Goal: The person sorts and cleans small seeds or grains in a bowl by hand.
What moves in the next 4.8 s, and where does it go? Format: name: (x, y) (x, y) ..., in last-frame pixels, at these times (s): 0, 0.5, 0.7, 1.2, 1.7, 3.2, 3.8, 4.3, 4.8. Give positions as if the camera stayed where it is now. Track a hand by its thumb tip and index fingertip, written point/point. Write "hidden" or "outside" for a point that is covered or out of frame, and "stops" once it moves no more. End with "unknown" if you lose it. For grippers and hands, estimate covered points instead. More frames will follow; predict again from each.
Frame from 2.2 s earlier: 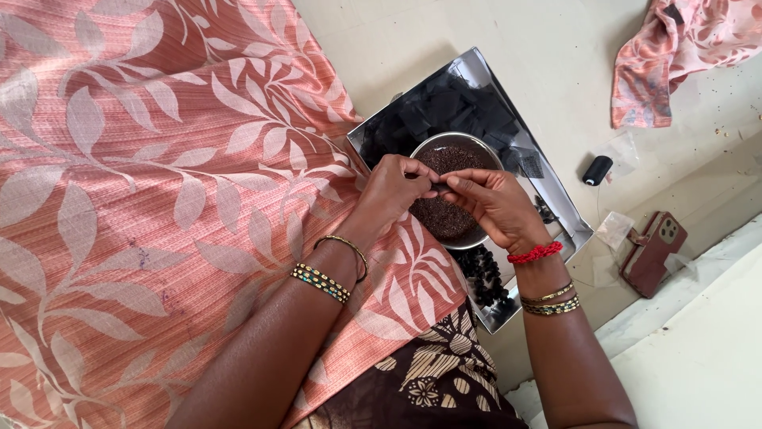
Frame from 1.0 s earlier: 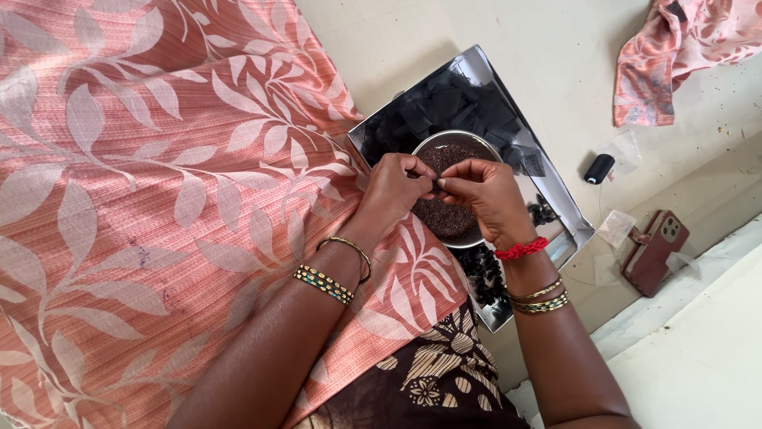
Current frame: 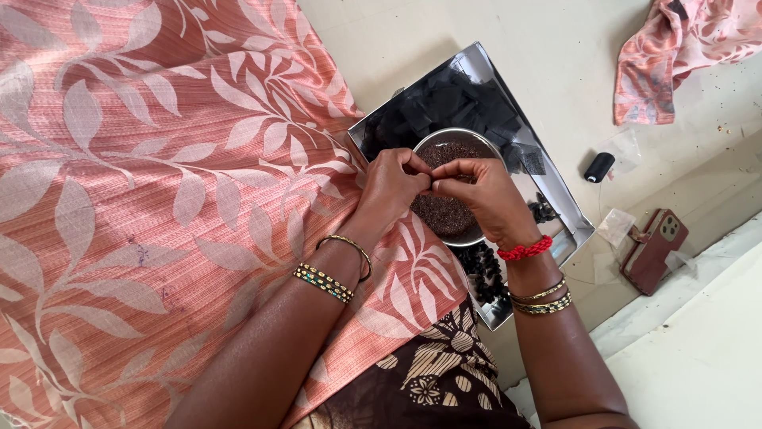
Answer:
small black mesh fabric piece: (431, 181) (435, 177) (439, 174) (448, 178) (446, 176) (466, 183) (455, 181) (458, 186) (468, 188)
left hand: (426, 178)/(426, 175) (425, 170)/(425, 163) (429, 169)/(430, 159) (444, 171)/(445, 164) (440, 172)/(441, 169) (462, 188)/(464, 179) (448, 174)/(453, 172) (451, 178)/(455, 180) (465, 194)/(468, 186)
right hand: (438, 182)/(433, 177) (431, 189)/(434, 179) (444, 181)/(442, 174) (459, 171)/(452, 166) (447, 186)/(441, 172) (478, 178)/(477, 176) (463, 180)/(458, 176) (461, 198)/(463, 188) (470, 193)/(478, 189)

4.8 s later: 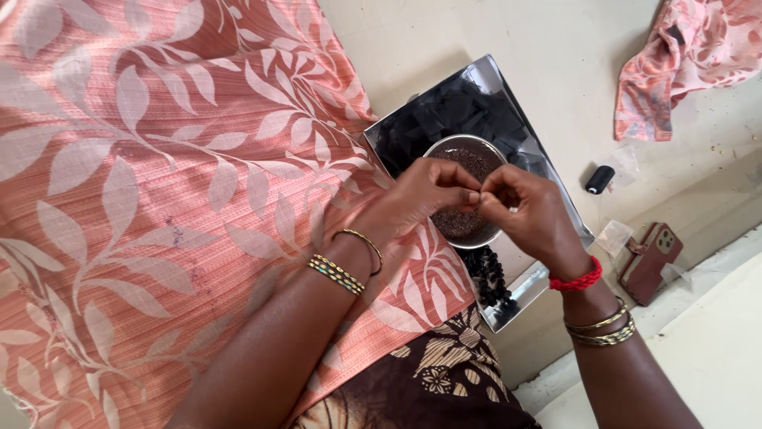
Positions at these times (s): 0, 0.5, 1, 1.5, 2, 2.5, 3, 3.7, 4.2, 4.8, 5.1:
small black mesh fabric piece: (480, 194) (485, 204) (482, 203) (484, 208) (486, 213) (481, 206) (484, 205) (480, 201) (478, 195) (478, 206) (475, 201)
left hand: (477, 200)/(479, 192) (484, 207)/(484, 200) (476, 202)/(482, 204) (477, 204)/(481, 208) (482, 214)/(480, 207) (476, 200)/(480, 208) (482, 208)/(481, 200) (476, 204)/(481, 203) (472, 189)/(477, 195) (468, 209)/(478, 200) (471, 192)/(475, 204)
right hand: (482, 199)/(490, 195) (496, 194)/(492, 195) (485, 210)/(489, 202) (485, 219)/(486, 207) (496, 205)/(491, 207) (483, 213)/(484, 203) (495, 201)/(491, 201) (486, 205)/(484, 200) (484, 201)/(483, 198) (487, 208)/(485, 204) (484, 209)/(483, 202)

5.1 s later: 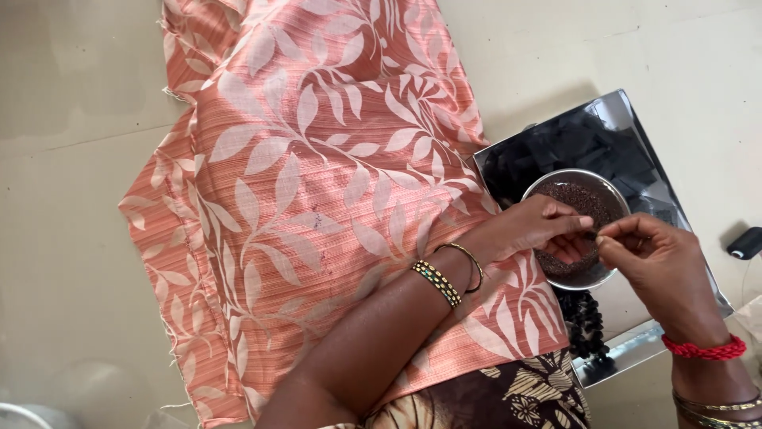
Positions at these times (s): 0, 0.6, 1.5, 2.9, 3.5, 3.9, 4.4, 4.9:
small black mesh fabric piece: (593, 234) (589, 241) (590, 235) (584, 231) (589, 225) (577, 229) hidden hidden
left hand: (589, 223)/(592, 237) (579, 241)/(586, 237) (581, 236)/(589, 234) (578, 228)/(583, 230) (574, 212)/(587, 201) (576, 231)/(578, 232) (496, 135)/(510, 129) (539, 198)/(544, 193)
right hand: (602, 244)/(602, 236) (592, 246)/(592, 241) (595, 242)/(593, 238) (590, 237)/(588, 233) (607, 225)/(602, 222) (592, 234)/(589, 230) (696, 288)/(693, 287) (626, 162)/(634, 150)

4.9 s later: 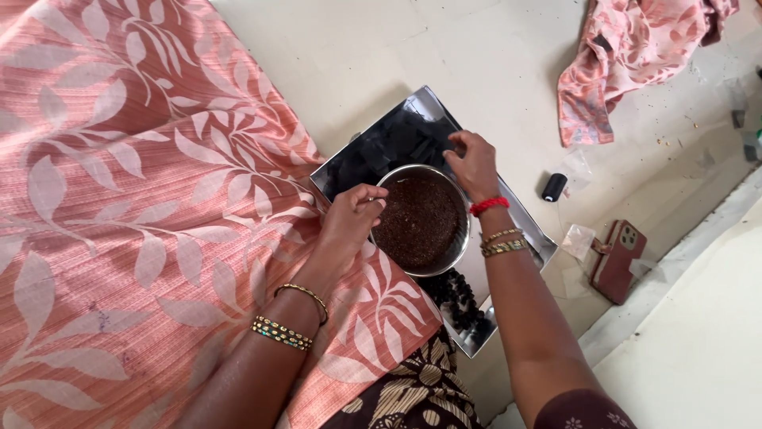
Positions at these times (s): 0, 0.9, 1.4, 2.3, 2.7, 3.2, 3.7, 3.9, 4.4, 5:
small black mesh fabric piece: (456, 149) (397, 202) (383, 202) (397, 209) (399, 212) (401, 211) (399, 209) (400, 208) (394, 201) (395, 204)
left hand: (384, 202)/(388, 195) (390, 193)/(386, 182) (377, 197)/(383, 193) (393, 208)/(400, 206) (399, 210)/(408, 209) (399, 211)/(409, 208) (393, 208)/(403, 207) (387, 208)/(397, 201) (383, 198)/(391, 198) (382, 204)/(393, 200)
right hand: (447, 151)/(450, 139) (412, 200)/(408, 199) (434, 232)/(428, 220) (434, 202)/(421, 203) (419, 209)/(407, 206) (421, 209)/(411, 204) (441, 218)/(434, 198) (450, 204)/(449, 188) (426, 220)/(423, 212) (440, 214)/(438, 211)

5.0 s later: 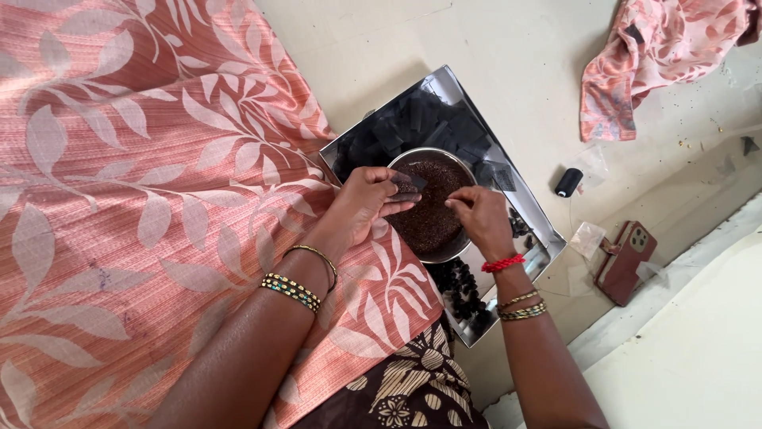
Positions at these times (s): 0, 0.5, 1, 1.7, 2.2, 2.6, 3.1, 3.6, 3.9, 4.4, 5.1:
left hand: (395, 186)/(406, 184) (395, 185)/(406, 182) (395, 181)/(404, 180) (401, 184)/(412, 182) (405, 190)/(412, 187) stops
right hand: (449, 202)/(448, 199) (467, 206)/(469, 205) (581, 197)/(580, 193) (448, 189)/(437, 181) (421, 189)/(422, 184) (423, 191)/(423, 183) (429, 192)/(426, 184) (426, 195)/(426, 186) (428, 195)/(426, 186) stops

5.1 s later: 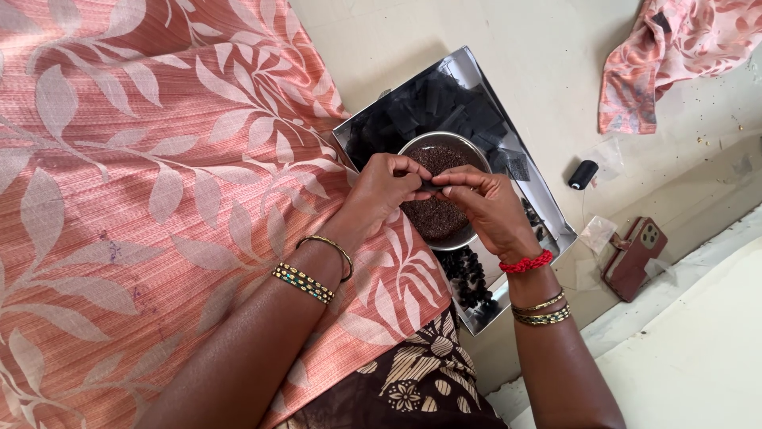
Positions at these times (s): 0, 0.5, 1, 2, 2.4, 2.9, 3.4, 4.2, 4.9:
small black mesh fabric piece: (430, 186) (430, 185) (438, 178) (431, 178) (435, 182) (438, 183) (435, 188) (439, 191) (447, 195)
left hand: (423, 177)/(430, 181) (423, 175)/(429, 180) (437, 187)/(439, 171) (429, 181)/(427, 159) (430, 185)/(430, 155) (435, 182)/(437, 173) (434, 187)/(437, 181) (436, 186)/(440, 182) (443, 199)/(445, 195)
right hand: (447, 191)/(438, 181) (443, 190)/(438, 180) (458, 181)/(451, 172) (434, 186)/(429, 175) (443, 188)/(436, 180) (445, 187)/(440, 181) (441, 197)/(435, 186) (447, 191)/(441, 185) (450, 201)/(450, 199)

